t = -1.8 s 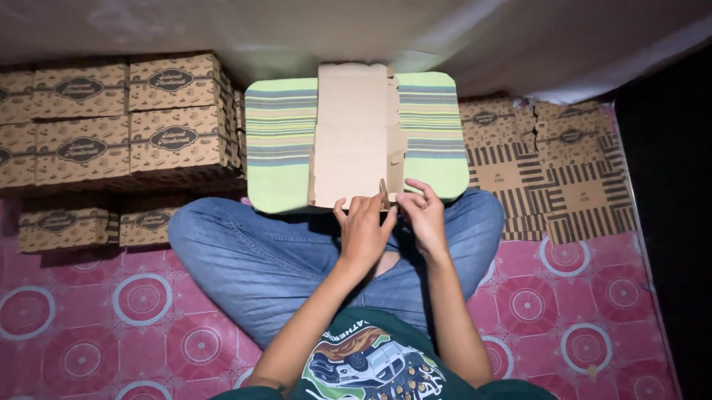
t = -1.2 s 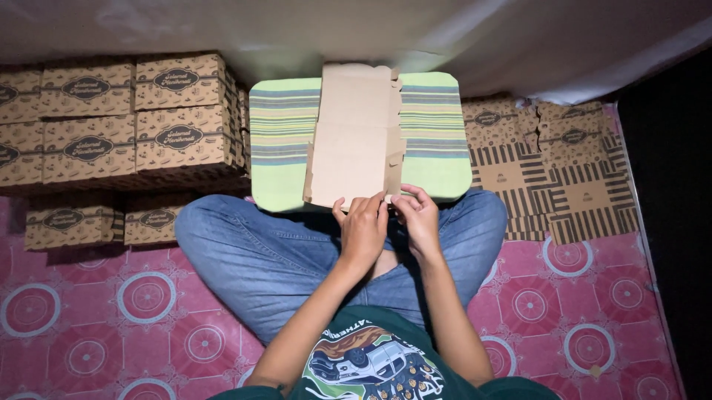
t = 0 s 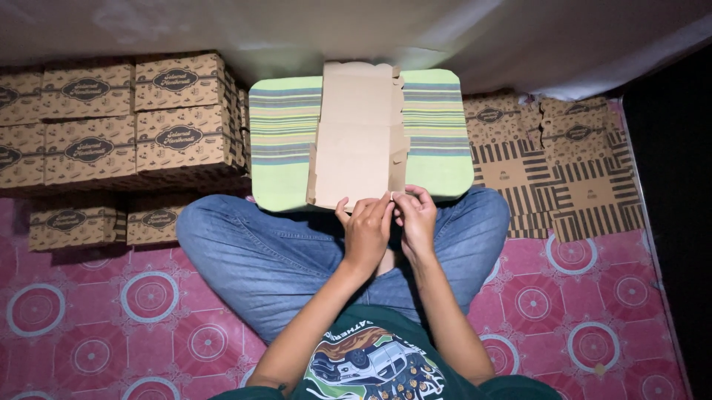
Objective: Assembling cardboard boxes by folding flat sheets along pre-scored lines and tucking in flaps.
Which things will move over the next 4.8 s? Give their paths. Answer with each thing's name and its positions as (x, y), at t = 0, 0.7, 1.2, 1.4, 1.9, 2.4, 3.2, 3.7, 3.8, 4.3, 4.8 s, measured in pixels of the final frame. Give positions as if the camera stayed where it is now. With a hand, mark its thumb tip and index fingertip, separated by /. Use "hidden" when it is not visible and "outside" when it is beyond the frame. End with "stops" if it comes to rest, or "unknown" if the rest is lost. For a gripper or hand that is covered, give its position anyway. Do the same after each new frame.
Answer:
folded printed cardboard box: (357, 140) (359, 141) (361, 146) (359, 147) (360, 148) (359, 153) (359, 159) (361, 161) (361, 162) (352, 164) (355, 160)
left hand: (393, 205)/(391, 194) (400, 214)/(402, 196) (335, 168)/(309, 144) (326, 172)/(320, 146) (332, 174)/(329, 140) (336, 170)/(336, 140) (378, 158)/(384, 149) (346, 155)/(348, 155) (339, 157)/(338, 156) (329, 190)/(322, 153) (319, 182)/(313, 150)
right hand: (396, 196)/(405, 188) (405, 196)/(400, 193) (399, 158)/(422, 144) (391, 166)/(417, 136) (383, 165)/(384, 138) (388, 155)/(395, 134) (391, 161)/(388, 142) (393, 158)/(389, 142) (393, 158)/(389, 142) (361, 162)/(361, 156) (324, 169)/(321, 164)

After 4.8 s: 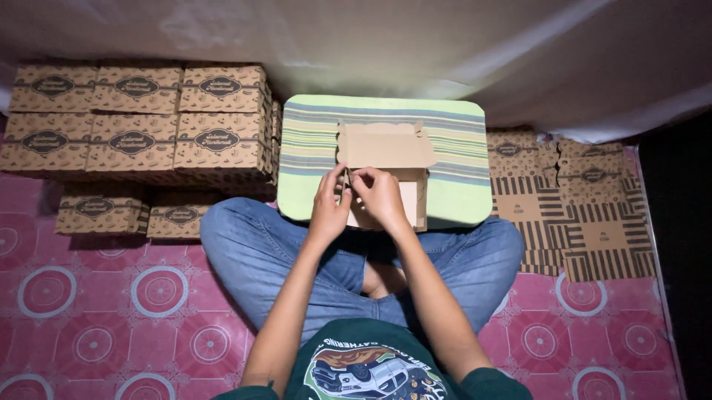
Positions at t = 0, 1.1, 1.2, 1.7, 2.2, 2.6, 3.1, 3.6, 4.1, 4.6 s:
left hand: (349, 193)/(346, 163) (346, 184)/(341, 170) (346, 183)/(341, 169) (343, 183)/(344, 176) (348, 184)/(347, 177) (348, 186)/(345, 171) (422, 178)/(416, 175) (415, 188)/(417, 182) (421, 191)/(424, 183) (419, 195)/(421, 184)
right hand: (354, 181)/(352, 176) (356, 182)/(353, 177) (354, 183)/(351, 178) (345, 189)/(350, 180) (357, 185)/(354, 182) (430, 184)/(430, 179) stops

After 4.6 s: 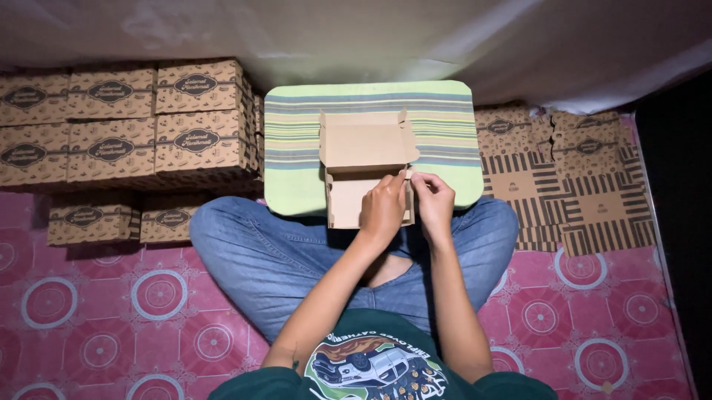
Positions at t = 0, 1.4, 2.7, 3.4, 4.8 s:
folded printed cardboard box: (367, 170) (359, 170) (366, 189) stops
left hand: (403, 186)/(404, 174) (319, 131)/(311, 100) (326, 153)/(329, 149) (327, 162)/(321, 141) (374, 183)/(372, 172)
right hand: (413, 178)/(412, 174) (400, 115)/(399, 99) (333, 161)/(333, 154) (332, 165)/(331, 161) (395, 186)/(396, 184)

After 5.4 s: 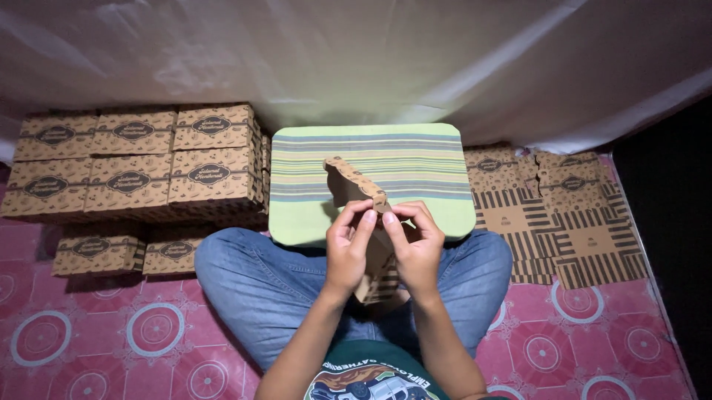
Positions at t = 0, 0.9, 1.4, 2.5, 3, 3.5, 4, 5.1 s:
folded printed cardboard box: (369, 226) (373, 230) (351, 232) (373, 198) (372, 204) (372, 209) (372, 205) (138, 241)
left hand: (375, 214)/(380, 202) (367, 214)/(372, 204) (371, 221)/(380, 213) (333, 176)/(331, 149) (337, 227)/(341, 209) (338, 238)/(343, 222) (348, 235)/(336, 209) (119, 287)/(119, 272)
right hand: (387, 212)/(386, 211) (375, 219)/(390, 205) (376, 220)/(378, 213) (419, 169)/(418, 150) (411, 224)/(405, 206) (408, 236)/(403, 220) (402, 229)/(410, 203) (366, 222)/(368, 207)

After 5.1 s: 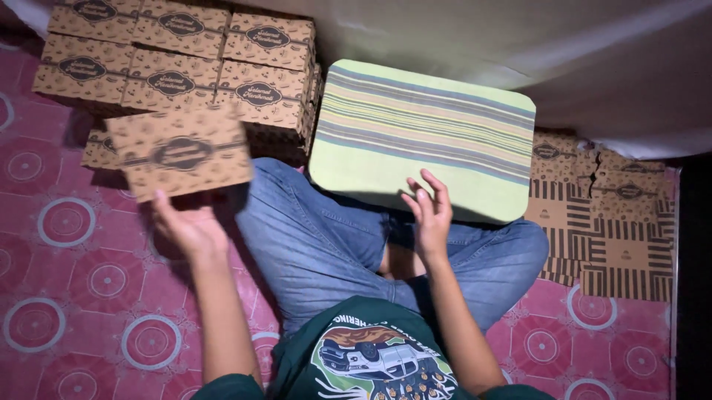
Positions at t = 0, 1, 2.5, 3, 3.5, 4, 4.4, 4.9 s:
folded printed cardboard box: (181, 153) (204, 156) stops
left hand: (156, 197)/(156, 180) (153, 168)/(151, 184) (263, 283)/(242, 270) (255, 283)/(238, 270) (271, 279)/(260, 269) (249, 244)/(244, 235) (252, 134)/(265, 140) (412, 139)/(418, 118)
right hand: (420, 190)/(425, 174) (447, 194)/(445, 186) (504, 293)/(513, 290) (506, 287)/(514, 287) (500, 281)/(507, 283) (535, 273)/(547, 270) (528, 192)/(549, 181) (512, 156)/(514, 140)

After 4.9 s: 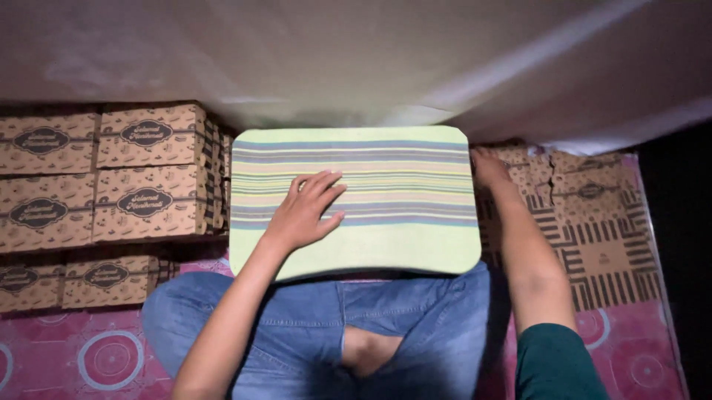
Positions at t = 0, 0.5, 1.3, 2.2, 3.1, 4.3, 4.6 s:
flat die-cut cardboard sheet: (516, 213) (516, 213) (516, 213) (516, 213) (522, 214) (617, 163) (388, 197)
left hand: (341, 217)/(344, 190) (341, 217)/(344, 193) (342, 216)/(345, 196) (345, 212)/(348, 195) (346, 210)/(349, 192) (312, 202)/(356, 204) (265, 236)/(269, 218)
right hand: (472, 171)/(470, 152) (469, 164)/(471, 157) (478, 169)/(474, 155) (482, 151)/(472, 149) (511, 168)/(501, 161) outside (492, 313)/(484, 307)

